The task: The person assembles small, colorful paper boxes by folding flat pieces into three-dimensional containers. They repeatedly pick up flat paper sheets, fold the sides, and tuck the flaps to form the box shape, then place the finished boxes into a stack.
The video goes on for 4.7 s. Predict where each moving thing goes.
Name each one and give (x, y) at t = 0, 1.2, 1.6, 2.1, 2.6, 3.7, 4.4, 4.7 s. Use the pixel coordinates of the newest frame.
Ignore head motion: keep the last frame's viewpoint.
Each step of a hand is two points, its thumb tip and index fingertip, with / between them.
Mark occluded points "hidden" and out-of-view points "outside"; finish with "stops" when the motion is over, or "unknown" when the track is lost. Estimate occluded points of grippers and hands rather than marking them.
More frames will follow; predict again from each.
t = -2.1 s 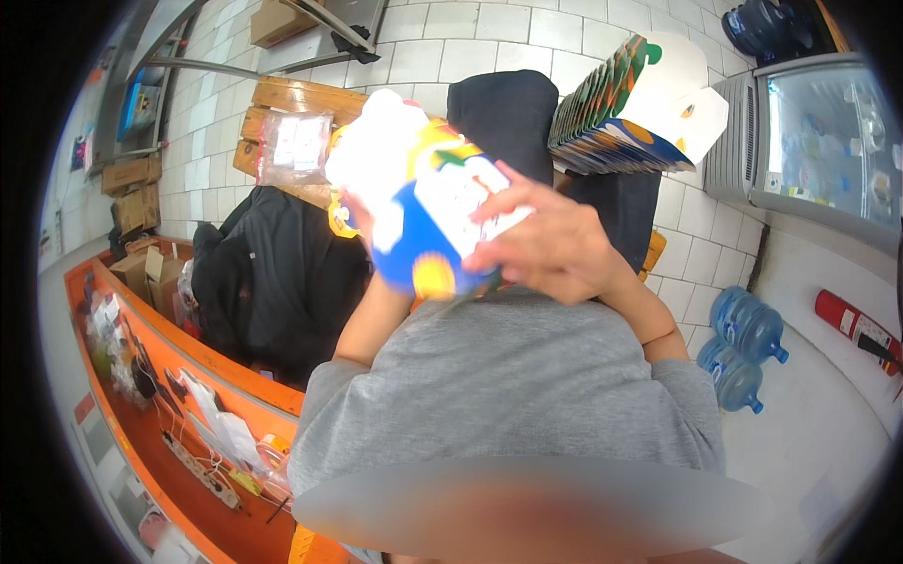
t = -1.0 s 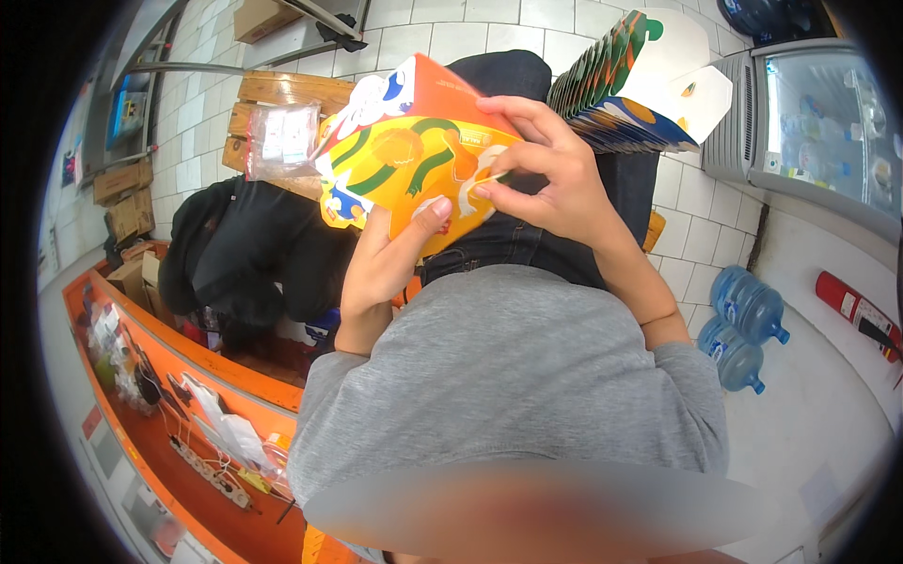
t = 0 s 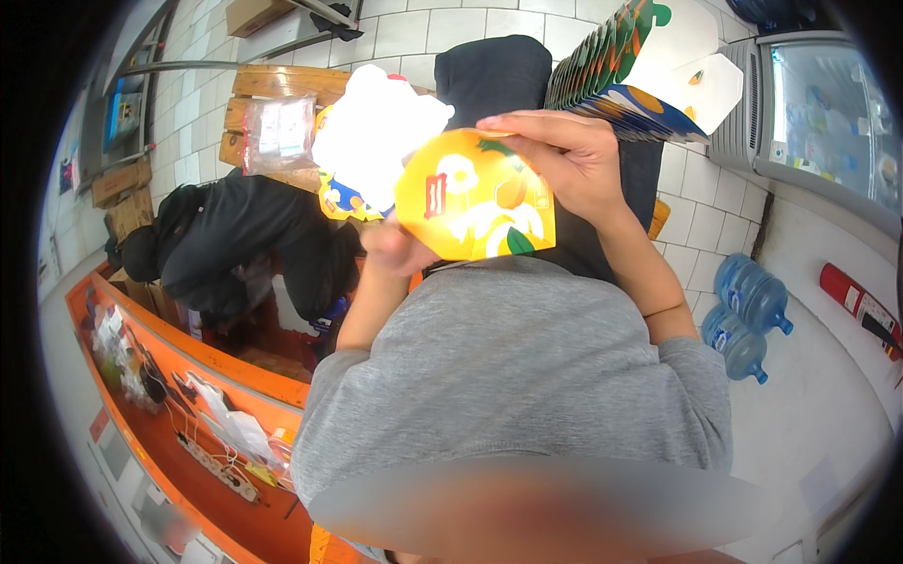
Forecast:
colorful paper box: (474, 195) (535, 268) (516, 217) (778, 223) (727, 42) (685, 78) stops
left hand: (429, 229)/(465, 161) (509, 302)/(547, 239) (548, 270)/(598, 229) (506, 415)/(425, 495) (630, 105)/outside (456, 64)/(397, 55) (386, 161)/(347, 177) (377, 161)/(349, 172)
right hand: (512, 138)/(493, 125) (599, 311)/(538, 193) (554, 263)/(555, 126) (702, 223)/(797, 159) (723, 103)/(762, 41) (809, 162)/(821, 142) unknown

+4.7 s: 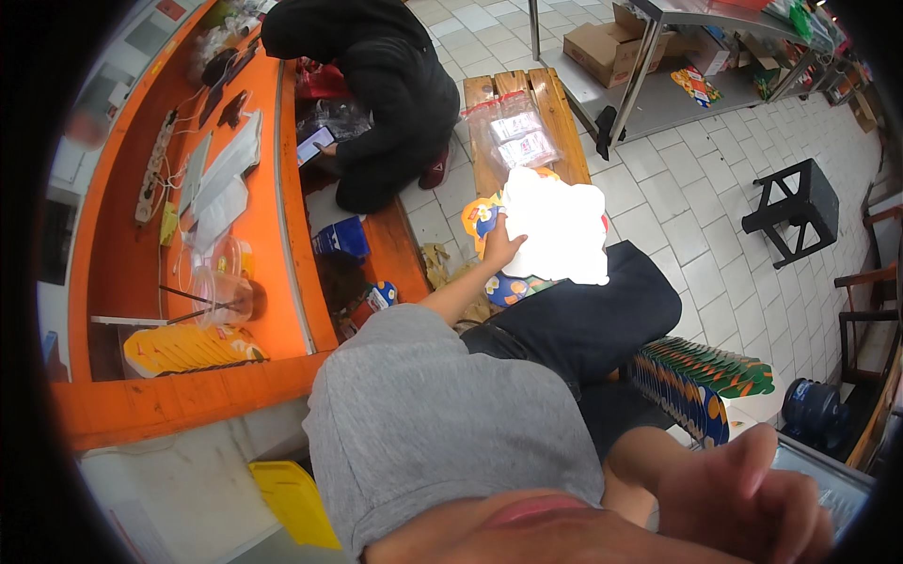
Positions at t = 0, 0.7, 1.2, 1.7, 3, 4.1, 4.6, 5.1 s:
colorful paper box folded from a flat sheet: (555, 228) (601, 210) (639, 264) (653, 243) (618, 307) (649, 325) (641, 319) (601, 299)
left hand: (526, 237)/(505, 216) (562, 216)/(548, 186) (575, 250)/(577, 208) (575, 227)/(573, 179) (597, 286)/(631, 303) (639, 345)/(651, 345) (647, 319)/(638, 335) (603, 287)/(614, 273)

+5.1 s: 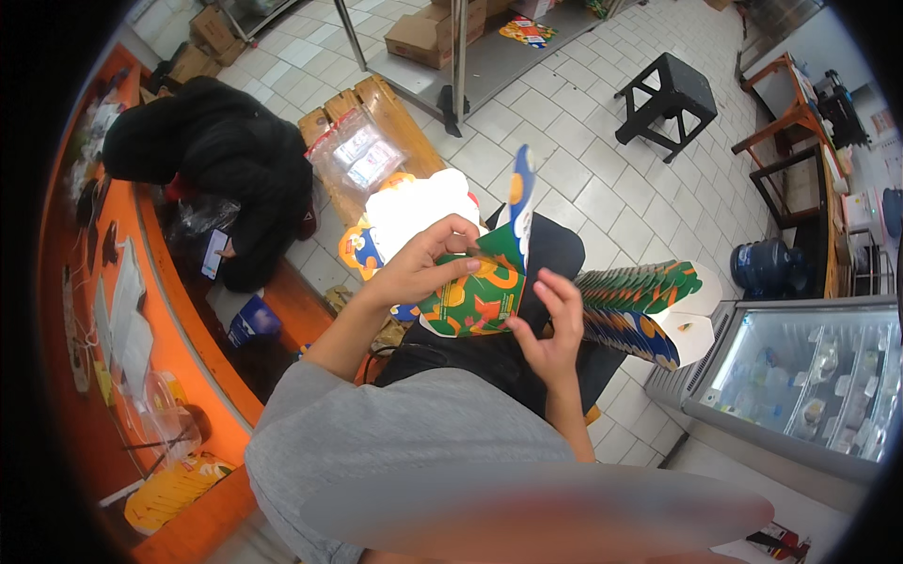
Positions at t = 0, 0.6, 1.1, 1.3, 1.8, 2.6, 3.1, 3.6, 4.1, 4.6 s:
colorful paper box folded from a flat sheet: (483, 279) (485, 321) (474, 321) (471, 325) (493, 311) (491, 326) (508, 336) (522, 328) (521, 295) (524, 297)
left hand: (477, 268)/(481, 250) (492, 293)/(484, 275) (499, 299)/(509, 284) (495, 302)/(506, 291) (468, 262)/(524, 289) (495, 302)/(513, 291) (523, 324)/(534, 308) (471, 290)/(538, 281) (537, 264)/(548, 233) (543, 263)/(562, 230)
right hand: (505, 323)/(533, 281) (508, 290)/(517, 258) (489, 307)/(497, 255) (488, 308)/(491, 264) (526, 300)/(521, 282) (546, 317)/(531, 300) (562, 347)/(554, 312) (545, 376)/(544, 340) (560, 320)/(562, 290) (546, 269)/(557, 213)

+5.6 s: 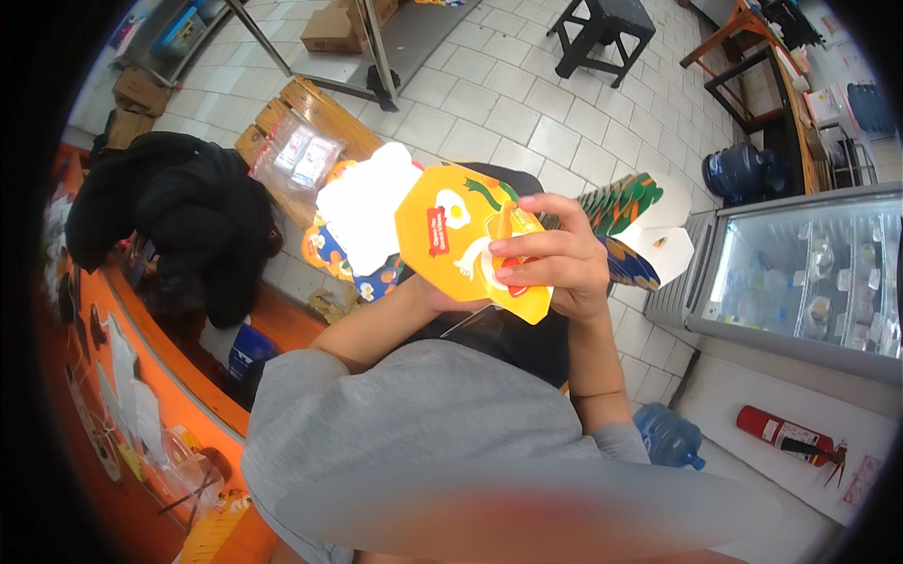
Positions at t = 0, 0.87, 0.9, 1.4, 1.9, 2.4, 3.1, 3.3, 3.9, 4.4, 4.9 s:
colorful paper box folded from a flat sheet: (474, 240) (487, 210) (488, 210) (510, 202) (506, 211) (477, 288) (502, 295) (497, 291) (500, 307) (483, 300) (482, 319)
left hand: (417, 196)/(497, 183) (465, 239)/(480, 220) (466, 237)/(481, 218) (485, 236)/(501, 226) (469, 258)/(492, 229) (485, 281)/(511, 264) (505, 283)/(521, 261) (506, 286)/(519, 258) (512, 307)/(525, 271) (482, 292)/(493, 263) (475, 338)/(477, 315)
right hand: (502, 277)/(503, 267) (503, 268)/(519, 265) (504, 266)/(520, 265) (534, 255)/(544, 263) (520, 273)/(587, 190) (506, 261)/(505, 226) (551, 264)/(531, 248) (548, 279)/(528, 253) (550, 302)/(533, 277) (519, 336)/(510, 267) (509, 338)/(488, 249)

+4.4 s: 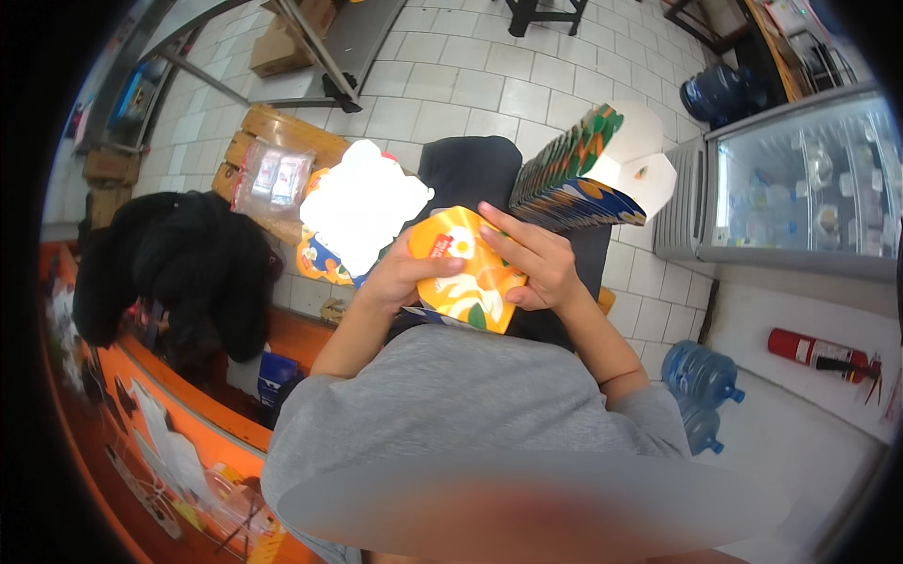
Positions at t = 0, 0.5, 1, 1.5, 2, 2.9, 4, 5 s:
colorful paper box: (629, 161) (629, 161) (629, 161) (629, 161) (629, 161) (613, 144) (638, 191) (628, 186)
colorful paper box folded from a flat sheet: (466, 271) (468, 289) (644, 228) (642, 226) (564, 223) (729, 172) (743, 239) (715, 160)
stack of nested paper boxes: (581, 173) (581, 173) (581, 173) (581, 173) (581, 173) (579, 167) (591, 191) (597, 191)
left hand: (463, 263)/(471, 231) (466, 311)/(464, 288) (292, 521)/(305, 518) (306, 464)/(320, 481) (567, 292)/(565, 168) (526, 214)/(542, 155) (526, 175)/(571, 166) (596, 220)/(626, 115)
right hand: (508, 299)/(487, 231) (501, 303)/(462, 219) (662, 325)/(665, 184) (657, 307)/(703, 199) (603, 304)/(660, 214) (736, 219)/(736, 177) (751, 278)/(755, 242) (693, 185)/(760, 203)

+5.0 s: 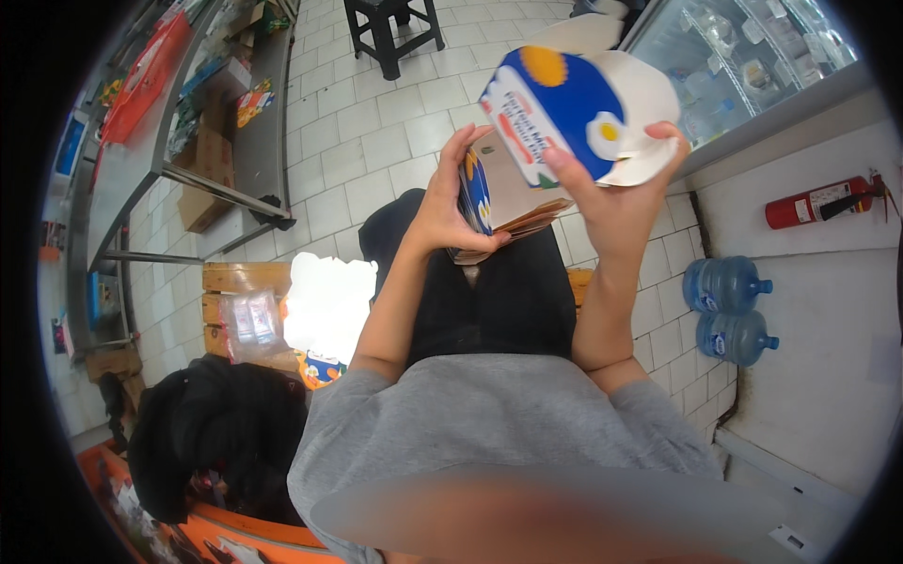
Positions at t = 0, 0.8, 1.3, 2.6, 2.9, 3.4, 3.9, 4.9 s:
colorful paper box folded from a flat sheet: (576, 113) (524, 165) (511, 157) (483, 183) stops
flat paper box sheet, white on one side: (329, 306) (329, 306) (329, 306) (337, 304) (328, 307) (351, 315) (327, 292) (337, 306)
left hand: (504, 235)/(473, 125) (504, 230)/(461, 123) (521, 233)/(461, 108) (354, 332)/(324, 359) (328, 339)/(313, 345) (320, 365)/(300, 351) (328, 350)/(313, 336) (347, 361)/(347, 329)
right hand: (559, 157)/(645, 125) (484, 220)/(556, 157) (558, 145)/(554, 127) (358, 333)/(352, 316) (428, 287)/(418, 281) (393, 275)/(368, 254) (387, 303)/(366, 285) (391, 342)/(391, 328)

